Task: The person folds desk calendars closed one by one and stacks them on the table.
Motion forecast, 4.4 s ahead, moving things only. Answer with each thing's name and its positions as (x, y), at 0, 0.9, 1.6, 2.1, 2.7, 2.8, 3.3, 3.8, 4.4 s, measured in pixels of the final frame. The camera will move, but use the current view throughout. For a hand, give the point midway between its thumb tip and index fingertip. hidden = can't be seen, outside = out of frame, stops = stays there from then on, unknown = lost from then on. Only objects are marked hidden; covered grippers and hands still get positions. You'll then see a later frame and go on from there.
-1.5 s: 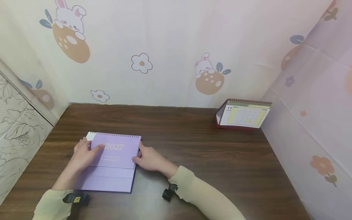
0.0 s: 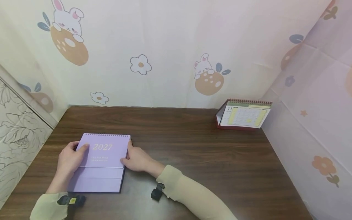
left hand: (85, 144) (89, 146) (89, 143) (98, 137) (136, 133) (141, 133) (160, 133) (169, 130) (182, 127)
right hand: (130, 150) (130, 151) (131, 151) (137, 153) (148, 150) (150, 149) (167, 142) (189, 141) (216, 135)

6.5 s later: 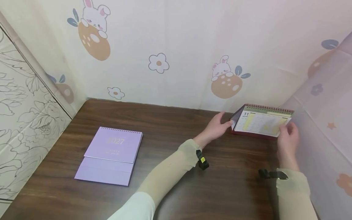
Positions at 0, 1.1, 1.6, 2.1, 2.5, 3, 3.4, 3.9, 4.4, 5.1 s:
red desk calendar: (263, 121) (262, 121) (263, 121) (263, 121) (262, 120) (262, 121) (259, 123) (253, 123) (243, 121) (233, 121)
left hand: (235, 116) (249, 119) (252, 121) (253, 116) (251, 116) (252, 116) (248, 117) (241, 117) (230, 116) (220, 115)
right hand: (294, 123) (292, 116) (292, 115) (293, 116) (292, 115) (292, 117) (291, 117) (286, 117) (274, 116) (266, 116)

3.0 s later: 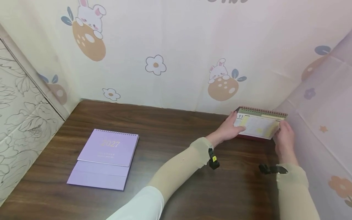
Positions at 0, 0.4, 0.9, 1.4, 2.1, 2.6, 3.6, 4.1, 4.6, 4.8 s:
red desk calendar: (258, 124) (255, 126) (250, 125) (240, 124) (230, 124) (234, 130) (238, 127) (235, 130) (240, 132) (238, 133)
left hand: (248, 119) (244, 120) (238, 120) (227, 119) (217, 117) (222, 118) (228, 109) (226, 109) (222, 116) (222, 117)
right hand: (286, 119) (286, 120) (281, 120) (270, 119) (262, 119) (270, 120) (278, 116) (278, 122) (276, 129) (275, 131)

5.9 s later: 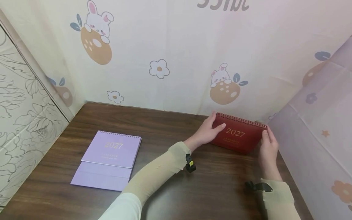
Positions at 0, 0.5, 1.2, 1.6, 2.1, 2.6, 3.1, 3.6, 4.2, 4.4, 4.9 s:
red desk calendar: (236, 134) (235, 132) (222, 130) (212, 131) (199, 135) (191, 141) (188, 146) stops
left hand: (226, 116) (225, 117) (211, 115) (200, 116) (186, 122) (176, 129) (175, 135) (171, 136) (168, 146) (167, 148) (167, 150)

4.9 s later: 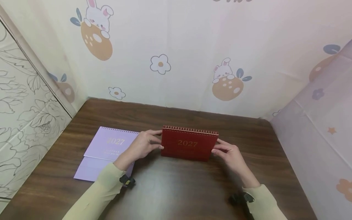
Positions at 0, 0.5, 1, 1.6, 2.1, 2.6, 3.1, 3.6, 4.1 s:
red desk calendar: (188, 144) (189, 141) (189, 141) (186, 147) (184, 151) (182, 159) stops
left hand: (168, 147) (168, 144) (167, 144) (166, 142) (166, 143) (168, 151) (169, 151) (167, 146) (176, 152)
right hand: (217, 151) (219, 148) (219, 146) (217, 144) (214, 146) (210, 152) (209, 154) (208, 153) (199, 160)

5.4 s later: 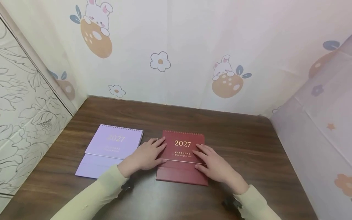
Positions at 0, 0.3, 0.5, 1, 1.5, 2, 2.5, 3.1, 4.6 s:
red desk calendar: (183, 157) (182, 157) (182, 157) (183, 156) (183, 154) (184, 153) (184, 153) (178, 153) (135, 153)
left hand: (172, 152) (166, 149) (165, 149) (171, 149) (169, 143) (171, 139) (169, 138) (163, 140) (124, 135)
right hand: (199, 160) (203, 157) stops

